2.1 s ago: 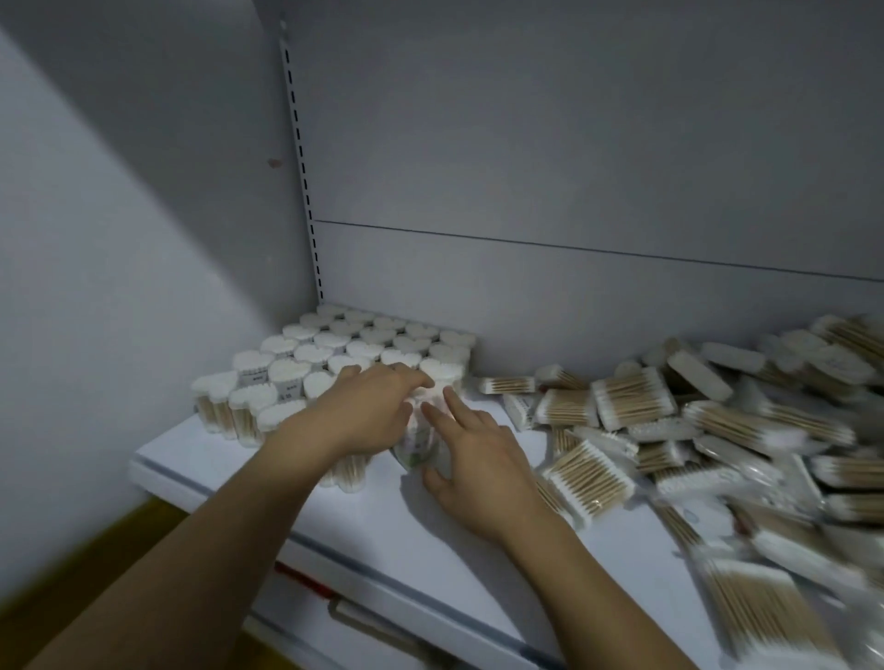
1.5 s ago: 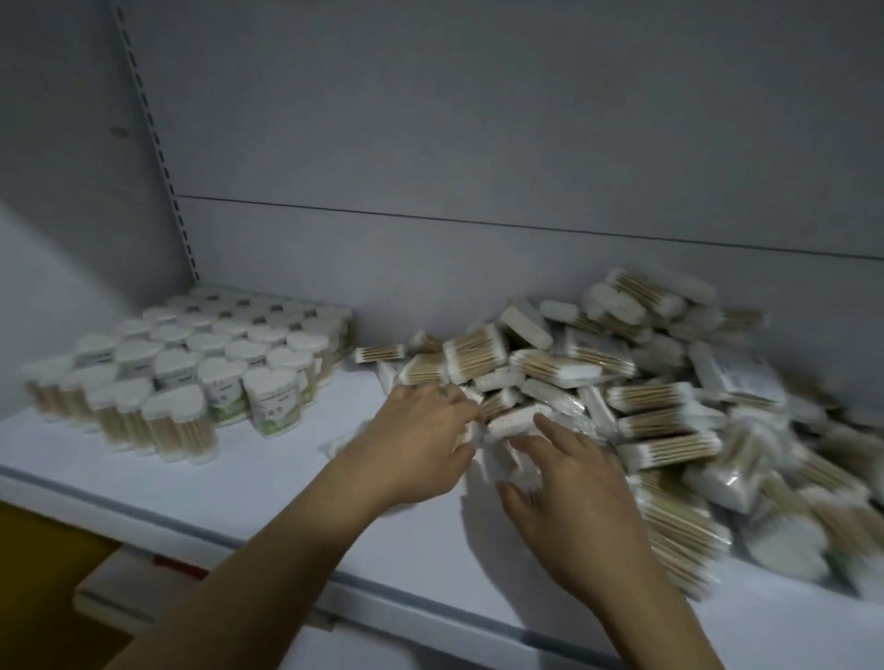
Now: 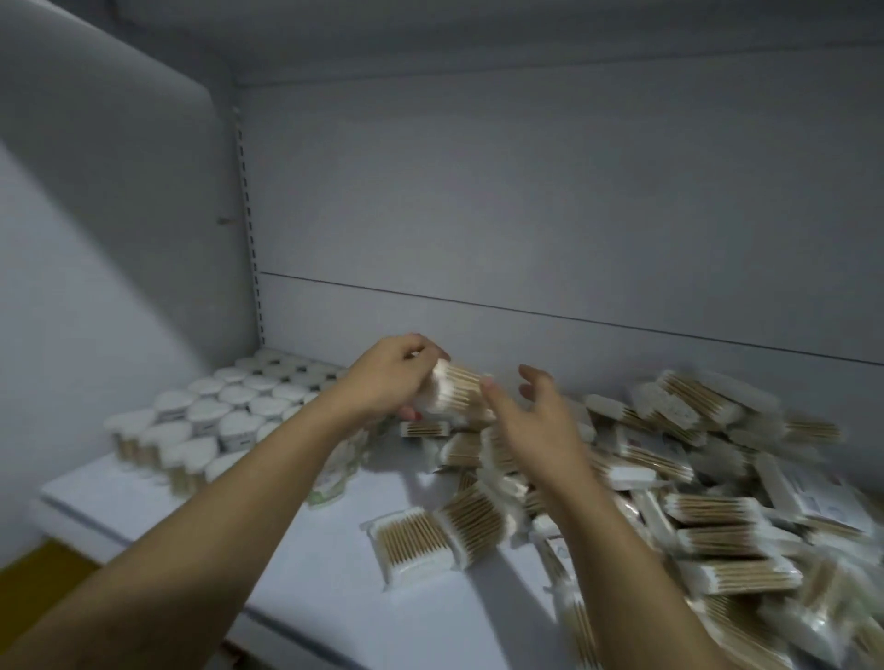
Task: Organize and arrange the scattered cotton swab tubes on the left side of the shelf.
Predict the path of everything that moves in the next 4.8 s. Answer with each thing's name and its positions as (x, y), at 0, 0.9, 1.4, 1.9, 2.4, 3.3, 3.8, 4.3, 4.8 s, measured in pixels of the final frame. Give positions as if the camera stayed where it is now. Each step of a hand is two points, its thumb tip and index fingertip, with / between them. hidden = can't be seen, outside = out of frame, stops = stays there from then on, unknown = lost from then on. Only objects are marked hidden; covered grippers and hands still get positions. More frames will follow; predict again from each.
heart-shaped cotton swab tub: (457, 390) (295, 513) (299, 508) (269, 504) (298, 504) (278, 520) stops
square cotton swab pack: (425, 430) (425, 430) (425, 430) (425, 430) (425, 430) (425, 430) (441, 422) (457, 414) (474, 405)
left hand: (434, 350)/(450, 363) (234, 465)/(253, 430) (215, 484)/(245, 454) (221, 497)/(254, 443) (271, 514)/(310, 438) (330, 469)/(365, 422) (432, 460)/(433, 414) (437, 481)/(446, 424) (438, 422)/(442, 410)
right hand: (482, 377)/(511, 359) (265, 536)/(293, 509) (268, 535)/(287, 504) (225, 524)/(296, 447) (242, 513)/(292, 499) (297, 496)/(347, 449) (433, 432)/(447, 403) (449, 452)/(458, 425) (482, 420)/(487, 408)

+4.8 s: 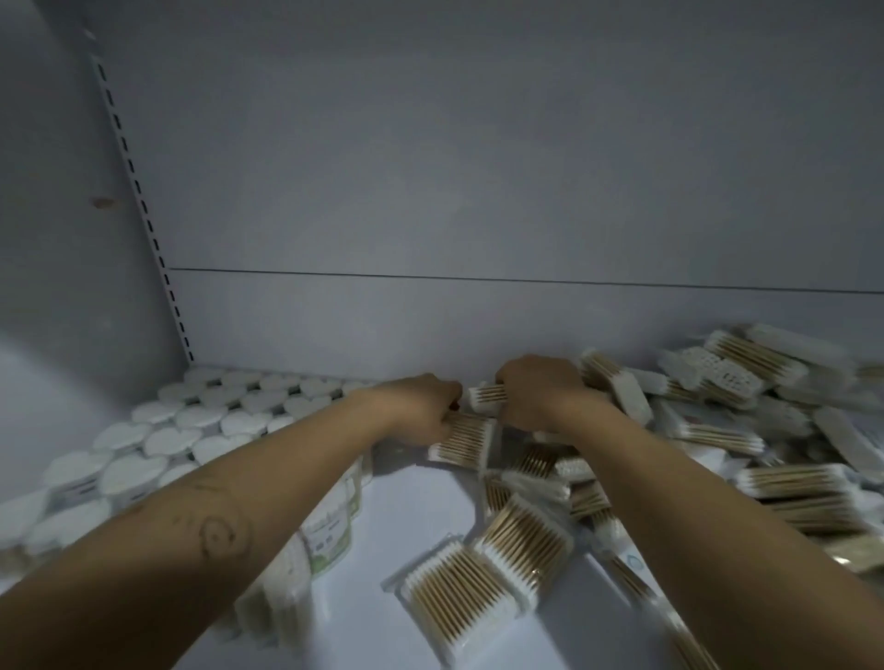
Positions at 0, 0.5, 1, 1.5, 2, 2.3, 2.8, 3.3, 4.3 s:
square cotton swab pack: (463, 441) (463, 454) (472, 401) (650, 285) (862, 364) outside outside outside hidden
square cotton swab pack: (488, 398) (469, 428) (487, 363) (770, 263) outside outside outside outside hidden
left hand: (453, 426)/(452, 409) (443, 479)/(440, 470) (460, 419)/(442, 421) (644, 297)/(622, 313) (850, 360)/(834, 333) outside/(878, 344) outside outside (414, 463)/(414, 429)
right hand: (507, 417)/(507, 400) (492, 460)/(484, 430) (502, 379)/(506, 364) (765, 291)/(776, 275) outside outside outside outside (439, 470)/(446, 430)

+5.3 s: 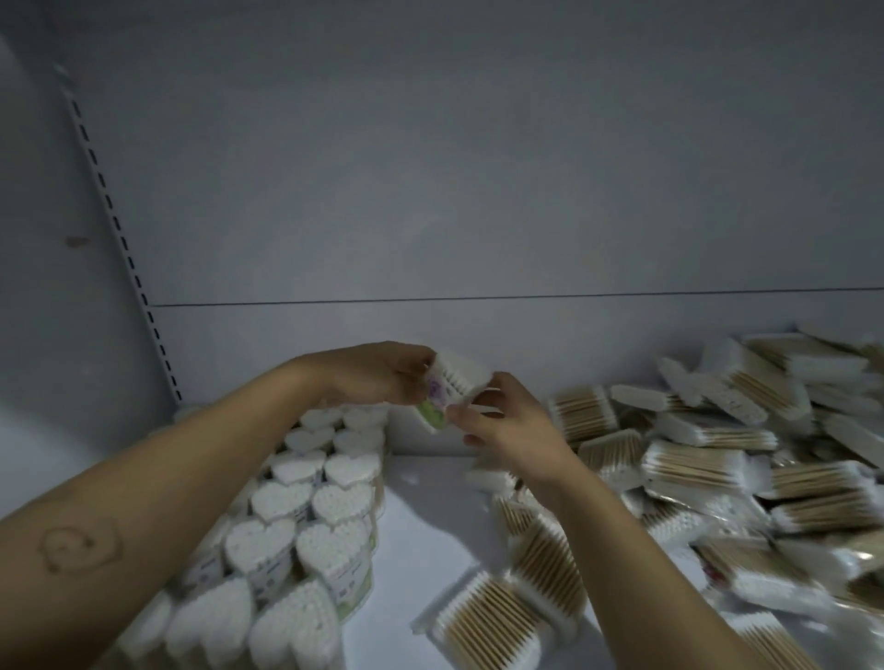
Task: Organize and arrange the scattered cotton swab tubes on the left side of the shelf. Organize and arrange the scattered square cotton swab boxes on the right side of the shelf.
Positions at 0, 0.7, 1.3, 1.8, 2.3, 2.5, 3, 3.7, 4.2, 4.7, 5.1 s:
heart-shaped cotton swab tub: (449, 390) (415, 453) (419, 451) (411, 439) (409, 429) stops
heart-shaped cotton swab tub: outside outside outside outside outside outside outside outside (549, 500) (422, 462) (408, 463)
left hand: (425, 398)/(443, 377) (397, 444)/(431, 426) (423, 444)/(421, 422) (413, 425)/(421, 400) (630, 462)/(616, 425) (819, 515)/(790, 468) outside outside (570, 523)/(570, 455) (429, 465)/(438, 416) (415, 449)/(434, 420)
right hand: (448, 405)/(467, 390) (439, 447)/(457, 419) (422, 465)/(437, 428) (418, 465)/(435, 429) (624, 459)/(628, 414) (842, 491)/(833, 432) outside outside (584, 519)/(575, 489) (482, 518)/(481, 473) (489, 508)/(483, 464)

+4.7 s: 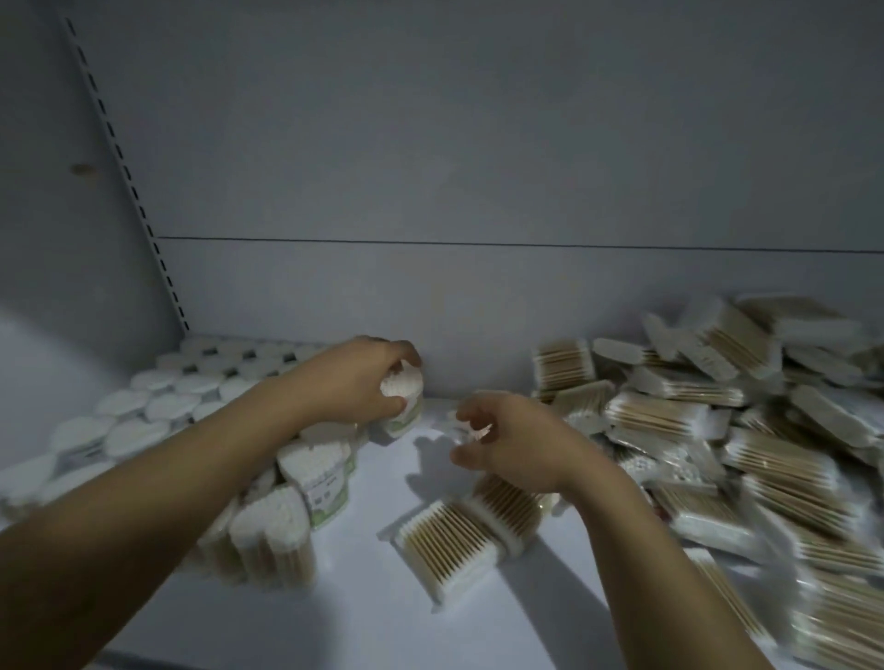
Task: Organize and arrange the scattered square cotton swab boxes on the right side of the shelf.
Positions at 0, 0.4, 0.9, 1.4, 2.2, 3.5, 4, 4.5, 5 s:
heart-shaped cotton swab tub: (401, 397) (392, 400) (391, 419) (394, 399) stops
square cotton swab pack: (511, 507) (511, 507) (511, 507) (500, 514) (520, 511) (522, 446) (535, 439) (514, 444) (515, 455)
square cotton swab pack: (446, 547) (446, 547) (446, 547) (469, 542) hidden hidden (444, 518) stops
square cotton swab pack with pink label: hidden hidden hidden hidden hidden (609, 483) (713, 503) (638, 509) (593, 521)
left hand: (407, 399)/(420, 357) (400, 387)/(421, 362) (422, 412)/(428, 370) (520, 526)/(492, 465) (531, 535)/(495, 473) (542, 460)/(499, 414) (593, 496)/(569, 441) (503, 454)/(485, 417) (529, 483)/(496, 413)
right hand: (447, 447)/(454, 409) (459, 441)/(458, 402) (485, 439)/(485, 404) (512, 472)/(502, 432) (607, 455)/(592, 383) (599, 485)/(619, 403) (641, 488)/(644, 404) (587, 521)/(600, 487) (604, 445)/(643, 363)

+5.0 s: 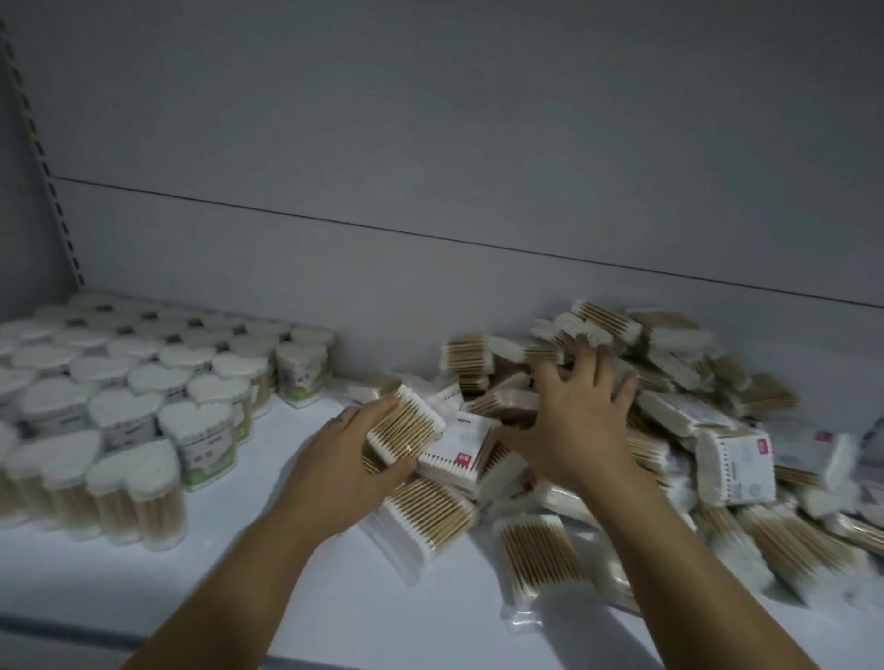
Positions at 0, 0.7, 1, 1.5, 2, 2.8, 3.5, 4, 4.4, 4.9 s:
square cotton swab pack: (405, 428) (391, 429) (389, 428) (411, 430) (435, 433) (432, 447) (436, 446) hidden hidden hidden
square cotton swab pack: hidden (523, 332) (515, 292) (428, 446) (489, 426) hidden hidden hidden hidden hidden
left hand: (414, 455)/(394, 390) (401, 440)/(377, 403) (400, 442)/(376, 401) (409, 479)/(425, 390) (428, 470)/(438, 425) (455, 478)/(425, 442) (470, 463)/(446, 400) (528, 420)/(513, 349) (735, 464)/(727, 428) (773, 499)/(761, 465)
right hand: (485, 423)/(528, 354) (522, 330)/(536, 323) (533, 275)/(541, 289) (447, 457)/(414, 430) (478, 448)/(494, 398) (455, 419)/(489, 402) (465, 430)/(493, 411) (614, 435)/(628, 409) (876, 485)/outside (808, 490)/(825, 457)

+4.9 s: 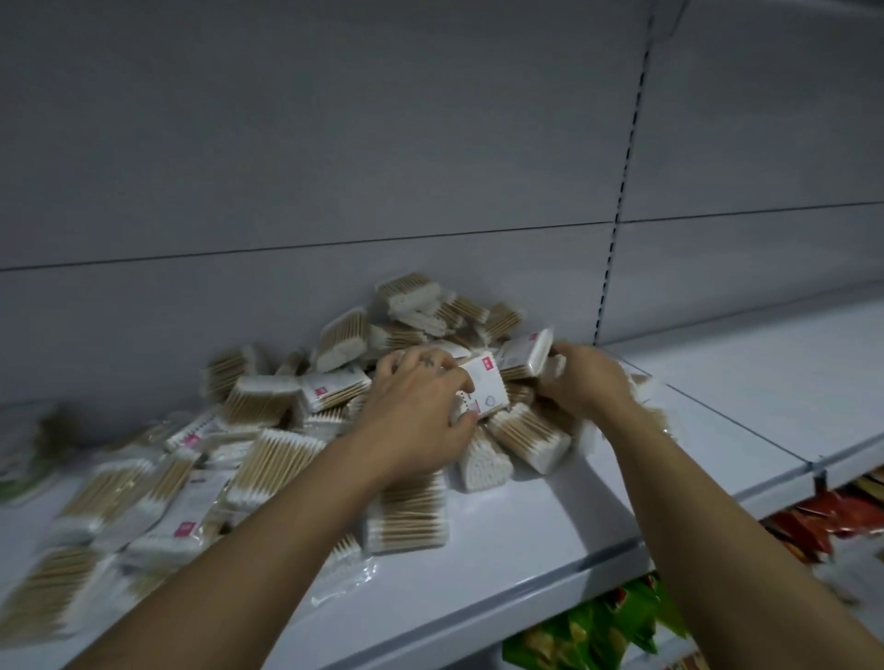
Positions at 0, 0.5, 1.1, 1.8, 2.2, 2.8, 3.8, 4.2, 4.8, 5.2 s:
heart-shaped cotton swab tub: (555, 369) (575, 286) (304, 365) outside outside outside outside hidden hidden hidden
left hand: (477, 404)/(475, 378) (461, 379)/(456, 343) (325, 393)/(296, 343) outside outside outside (115, 444)/(122, 406) (115, 442)/(123, 402) (212, 379)/(220, 350) (236, 387)/(222, 343)
right hand: (534, 383)/(544, 352) (585, 291)/(595, 270) (312, 377)/(293, 330) outside outside outside (141, 475)/(152, 422) (106, 475)/(114, 422) (195, 420)/(222, 411) (192, 422)/(216, 403)

